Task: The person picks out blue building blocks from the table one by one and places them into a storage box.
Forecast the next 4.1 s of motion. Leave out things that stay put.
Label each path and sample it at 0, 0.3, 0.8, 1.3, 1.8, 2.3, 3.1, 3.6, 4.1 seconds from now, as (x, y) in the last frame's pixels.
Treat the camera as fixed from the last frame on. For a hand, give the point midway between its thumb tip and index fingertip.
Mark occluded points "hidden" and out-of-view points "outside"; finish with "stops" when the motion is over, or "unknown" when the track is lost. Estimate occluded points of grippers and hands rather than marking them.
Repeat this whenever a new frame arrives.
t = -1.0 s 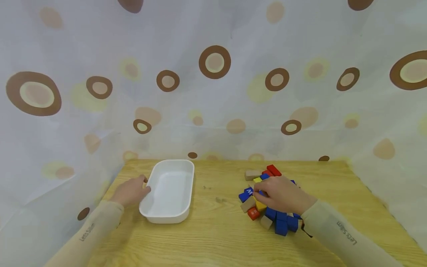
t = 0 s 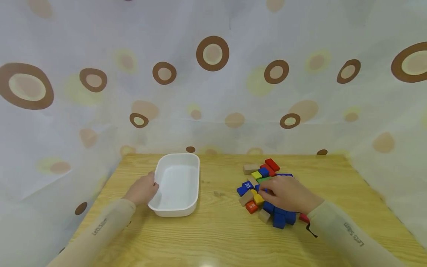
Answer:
white plastic storage box: (176, 184) (183, 184) (198, 183) (211, 183) (212, 183) (213, 183) (216, 185) stops
left hand: (163, 178) (169, 178) (183, 176) (196, 178) stops

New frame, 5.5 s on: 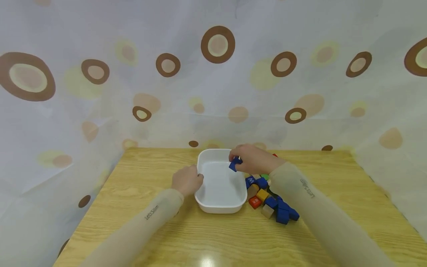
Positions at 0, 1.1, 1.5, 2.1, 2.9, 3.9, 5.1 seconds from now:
blue wooden cube: (235, 165) (220, 167) (217, 168) (213, 169) stops
right hand: (236, 164) (223, 165) (220, 166) (216, 167) (213, 167) (235, 169) (272, 201)

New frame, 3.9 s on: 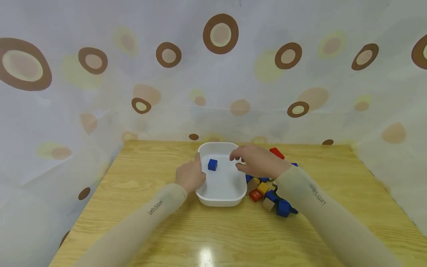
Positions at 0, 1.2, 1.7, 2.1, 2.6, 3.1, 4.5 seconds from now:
blue wooden cube: (272, 196) (272, 196) (272, 195) (274, 194) (268, 181) (251, 164) (218, 161)
right hand: (237, 164) (273, 195) (272, 195) (271, 193) (268, 181) (251, 163) (220, 161)

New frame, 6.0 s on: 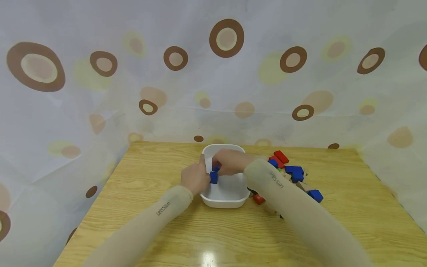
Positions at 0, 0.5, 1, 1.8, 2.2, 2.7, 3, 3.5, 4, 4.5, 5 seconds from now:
blue wooden cube: (286, 212) (286, 212) (286, 212) (286, 212) (286, 211) (285, 209) (284, 209) (283, 209) (283, 210) (287, 204) (267, 186)
right hand: (221, 170) (237, 170) (260, 179) (286, 213) (285, 209) (285, 207) (284, 208) (283, 208) (283, 209) (287, 204) (267, 186)

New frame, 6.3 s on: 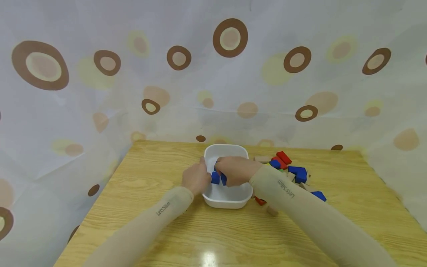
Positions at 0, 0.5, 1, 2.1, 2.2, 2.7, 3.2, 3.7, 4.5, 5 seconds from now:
blue wooden cube: (224, 179) (224, 185) (225, 190) stops
blue wooden cube: (300, 210) (300, 210) (300, 210) (300, 210) (300, 210) (300, 210) (300, 210) (300, 210) (302, 211) (297, 196)
right hand: (229, 177) (229, 182) (229, 185) (263, 182) (268, 183) (288, 198) (297, 210) (299, 213) (300, 211) (293, 200)

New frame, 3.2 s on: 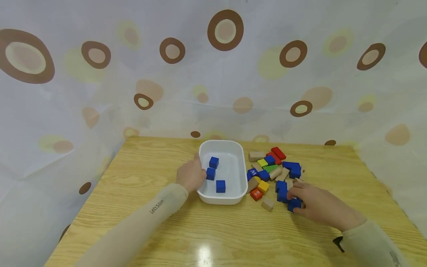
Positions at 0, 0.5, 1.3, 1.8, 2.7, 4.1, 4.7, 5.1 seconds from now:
blue wooden cube: (294, 205) (295, 205) (297, 207) (292, 192) (256, 165) (225, 154) (227, 159) (231, 164)
right hand: (292, 205) (293, 208) (295, 206) (287, 196) (254, 168) (226, 153) (228, 158) (227, 157)

